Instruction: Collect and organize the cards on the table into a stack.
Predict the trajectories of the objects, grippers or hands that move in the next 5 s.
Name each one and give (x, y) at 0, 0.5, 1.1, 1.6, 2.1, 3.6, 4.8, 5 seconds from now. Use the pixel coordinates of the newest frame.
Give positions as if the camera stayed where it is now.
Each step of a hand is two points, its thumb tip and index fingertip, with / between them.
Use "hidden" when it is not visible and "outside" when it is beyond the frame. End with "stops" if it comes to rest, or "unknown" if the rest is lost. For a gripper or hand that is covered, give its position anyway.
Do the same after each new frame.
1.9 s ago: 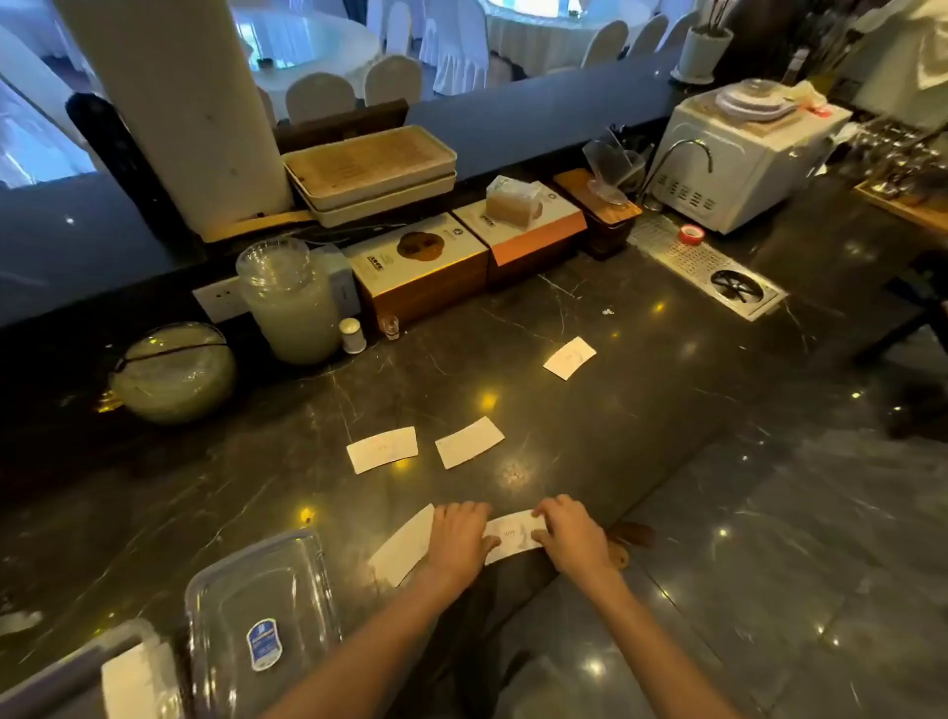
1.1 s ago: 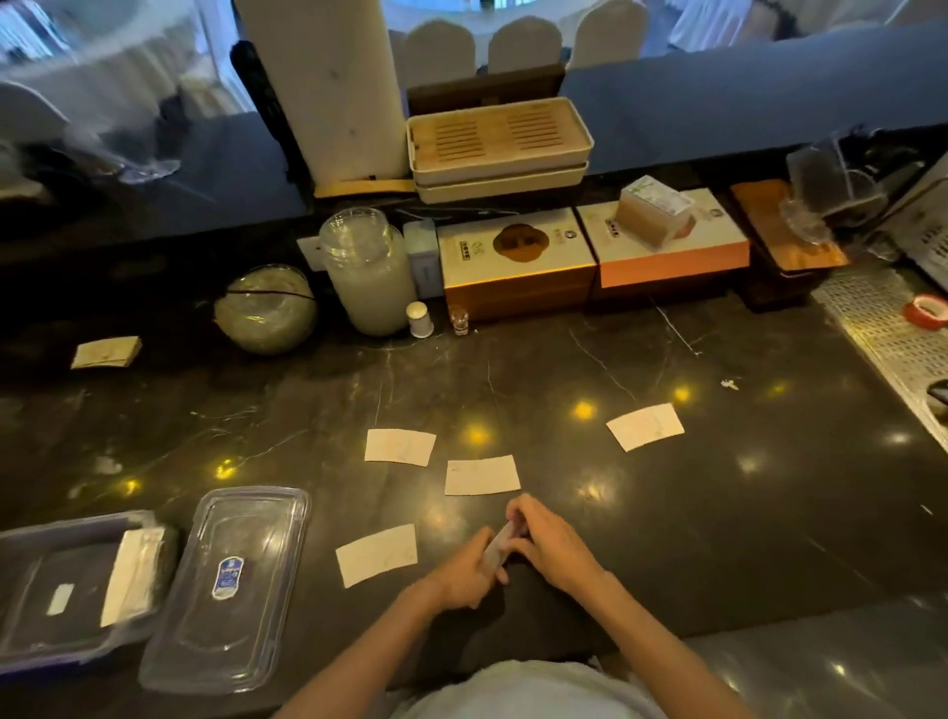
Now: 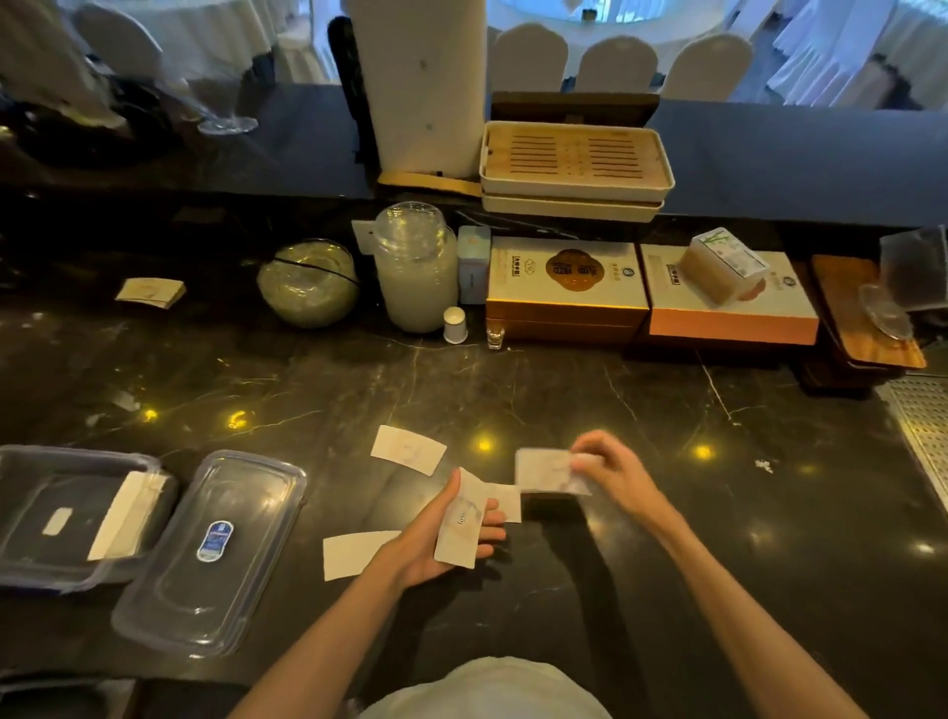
white paper cards: (462, 519) (322, 557) (219, 551) (305, 527) (281, 483) (356, 529) (274, 529) (163, 537)
white paper card: (552, 471) (328, 543) (223, 550) hidden hidden hidden hidden hidden
white paper card: (360, 554) (360, 554) (347, 531) (298, 526) (276, 482) hidden hidden hidden
white paper card: (409, 449) (409, 449) (409, 449) (409, 449) (407, 446) (361, 525) hidden hidden
white paper card: (499, 503) (499, 503) (499, 503) (499, 503) (499, 503) (471, 476) hidden hidden
left hand: (461, 469)/(502, 504) (340, 532)/(365, 537) (245, 525)/(264, 530) (322, 492)/(356, 515) (294, 467)/(312, 469) (348, 484)/(386, 496) (294, 531)/(300, 499) (202, 494)/(198, 452)
right hand: (577, 463)/(574, 456) (354, 485)/(347, 457) (365, 531)/(367, 521) (317, 499)/(299, 457) (412, 472)/(437, 442) (481, 481)/(495, 474) (259, 511)/(258, 513) (153, 468)/(148, 465)

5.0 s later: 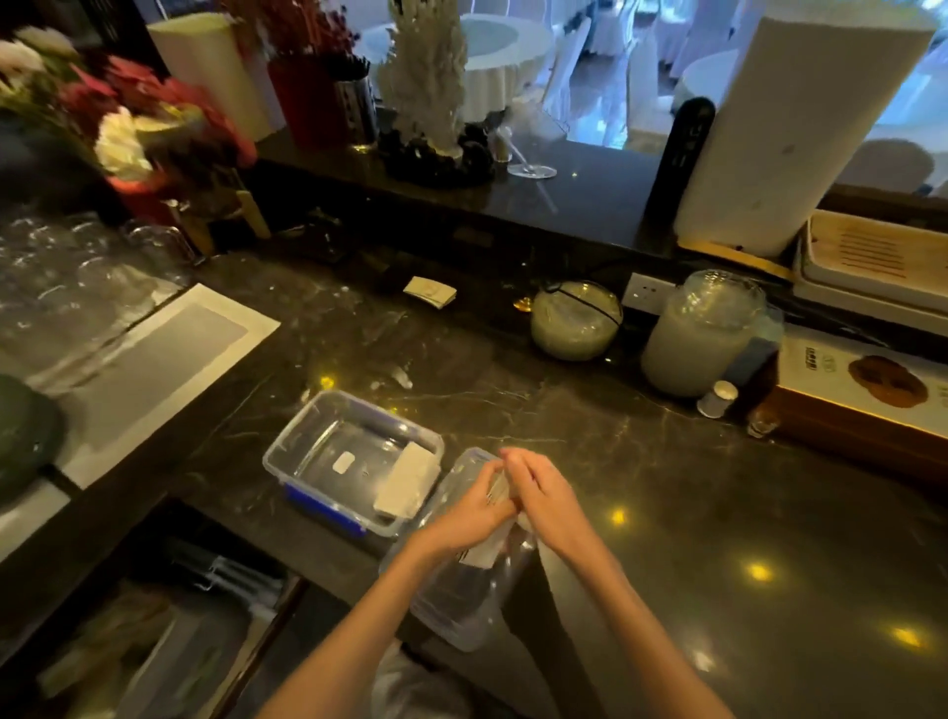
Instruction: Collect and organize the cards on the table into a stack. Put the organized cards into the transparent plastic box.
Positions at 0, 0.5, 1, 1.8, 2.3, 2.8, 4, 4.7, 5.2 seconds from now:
white paper cards: (492, 519) (362, 384) (404, 328) (416, 354) (433, 270) (427, 293) (441, 290) (448, 278) (445, 300)
left hand: (529, 492)/(519, 451) (375, 371)/(368, 358) (390, 325)/(400, 307) (404, 362)/(417, 344) (427, 288)/(424, 281) (428, 282)/(414, 283) (430, 276)/(434, 269) (439, 261)/(445, 266) (435, 287)/(439, 290)
right hand: (510, 456)/(495, 450) (355, 416)/(359, 402) (415, 341)/(433, 307) (425, 363)/(433, 345) (431, 270)/(441, 260) (431, 284)/(427, 279) (460, 287)/(467, 287) (468, 272)/(468, 266) (464, 296)/(460, 290)

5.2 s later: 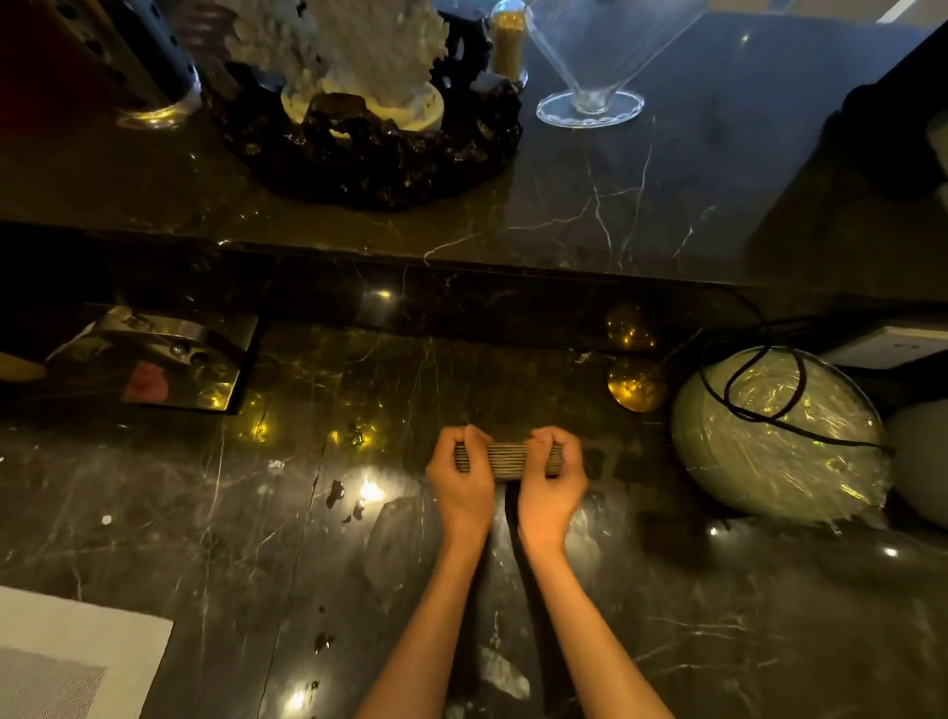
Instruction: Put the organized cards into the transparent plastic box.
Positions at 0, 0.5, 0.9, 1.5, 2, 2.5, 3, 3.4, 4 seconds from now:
white paper cards: (508, 460) (542, 589) outside outside outside outside outside outside outside
left hand: (471, 428)/(486, 437) (566, 574)/(533, 546) outside outside outside outside outside outside outside
right hand: (541, 435)/(534, 431) (588, 522)/(578, 525) outside outside outside outside outside outside outside

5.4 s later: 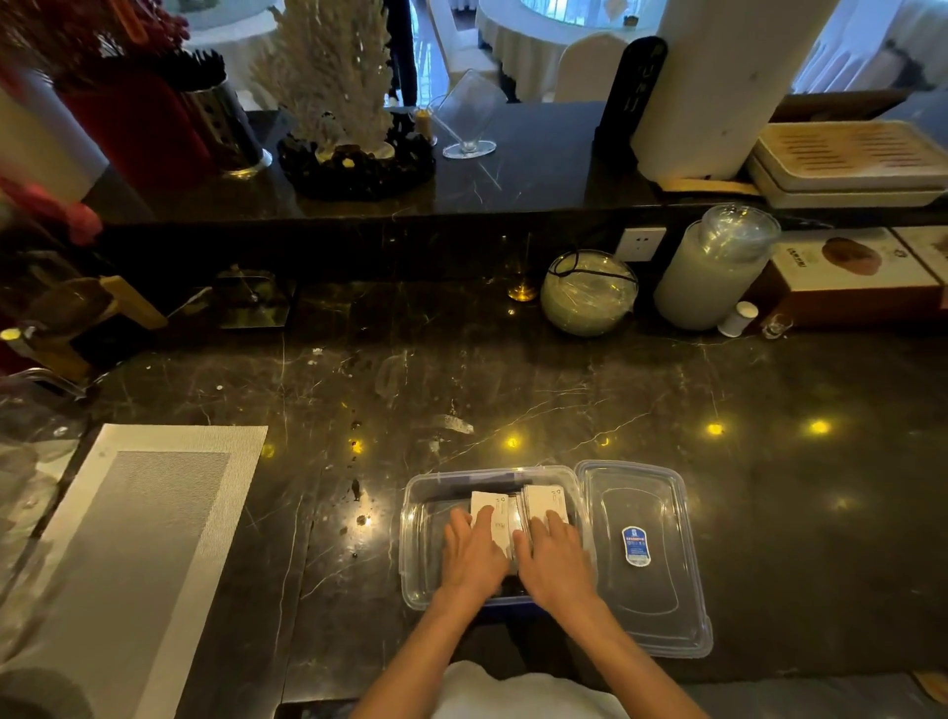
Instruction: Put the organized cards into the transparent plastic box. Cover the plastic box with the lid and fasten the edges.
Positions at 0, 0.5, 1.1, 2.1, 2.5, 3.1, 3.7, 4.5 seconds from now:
transparent lid with blue label: (641, 553) (641, 553) (642, 555) (682, 502) (498, 468) (496, 534) stops
left hand: (504, 548)/(496, 508) (488, 553)/(493, 506) (624, 458)/(616, 457) (630, 426)/(629, 409) (416, 474)/(404, 468) (408, 552)/(398, 544) (413, 547)/(408, 545) (493, 484)/(489, 440)
right hand: (523, 527)/(529, 520) (528, 537)/(534, 514) (697, 556)/(697, 567) (711, 590)/(743, 573) (584, 470)/(592, 442) (573, 522)/(581, 501) (576, 528)/(585, 501) (568, 571)/(609, 573)

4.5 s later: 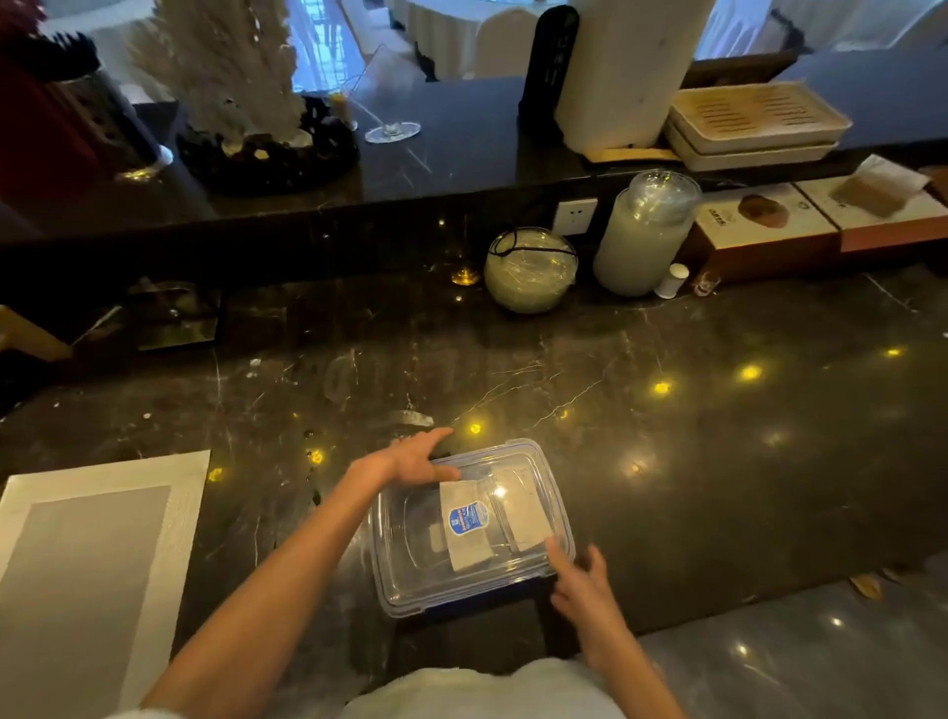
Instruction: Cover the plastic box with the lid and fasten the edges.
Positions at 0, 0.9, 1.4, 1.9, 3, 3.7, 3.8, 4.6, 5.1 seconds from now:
white paper cards: (465, 525) (438, 479) (443, 475) (446, 473) (455, 475) (461, 476) stops
thick stack of white cards: (521, 507) (423, 427) (426, 423) (430, 422) (435, 421) (415, 448) (409, 464) (409, 492) (406, 485)
transparent plastic box with blue clips: (470, 534) (445, 479) (449, 477) (451, 474) (462, 471) stops
transparent lid with blue label: (470, 525) (444, 472) (447, 470) (450, 466) (461, 463) (468, 459) (465, 459) stops
left hand: (459, 474)/(450, 430) (412, 481)/(389, 489) (408, 473)/(389, 459) (405, 469)/(396, 454) (422, 450)/(368, 420) (406, 415)/(397, 426) (393, 437)/(386, 446) (385, 476)/(360, 466) (458, 540)/(435, 490)
right hand: (543, 546)/(581, 540) (488, 439)/(496, 420) (495, 438)/(498, 426) (501, 443)/(491, 460) (508, 443)/(544, 410) (535, 474)/(548, 468) (534, 453)/(543, 451) (531, 432)/(535, 424) (508, 532)/(507, 475)

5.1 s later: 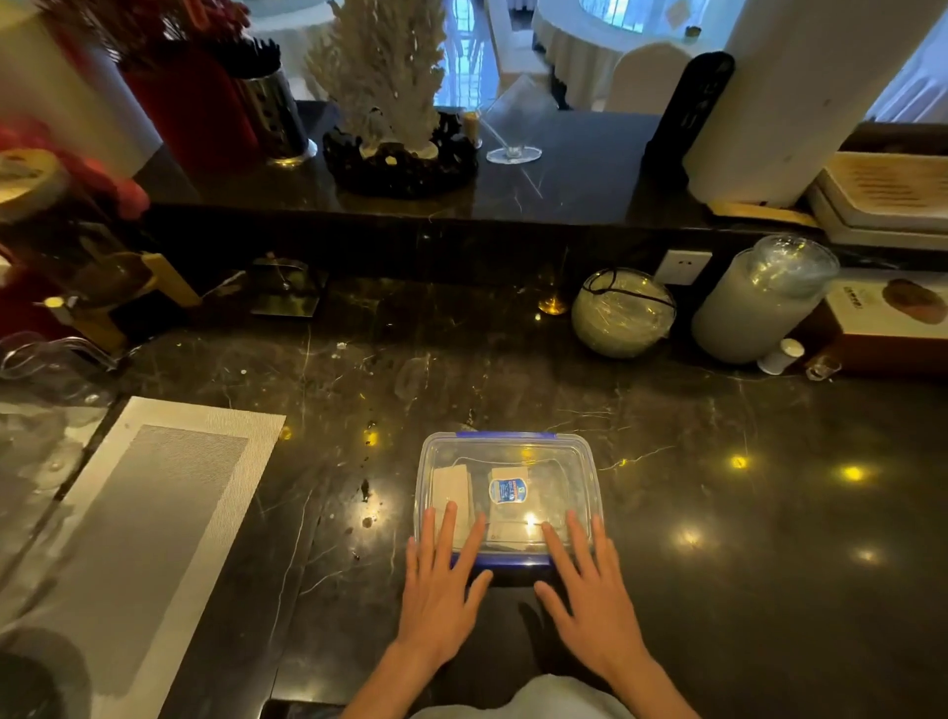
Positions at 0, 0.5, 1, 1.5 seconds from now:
white paper cards: (508, 506) (493, 422) (479, 334) (479, 305)
thick stack of white cards: (450, 501) (441, 420) (434, 329) (436, 299)
transparent plastic box with blue clips: (508, 504) (492, 422) (478, 329) (477, 301)
transparent lid with blue label: (508, 495) (492, 414) (478, 322) (477, 294)
left hand: (488, 573)/(477, 515) (471, 480)/(460, 436) (463, 372)/(453, 334) (463, 341)/(453, 305)
right hand: (540, 581)/(553, 522) (515, 481)/(528, 435) (496, 375)/(510, 337) (494, 343)/(510, 305)

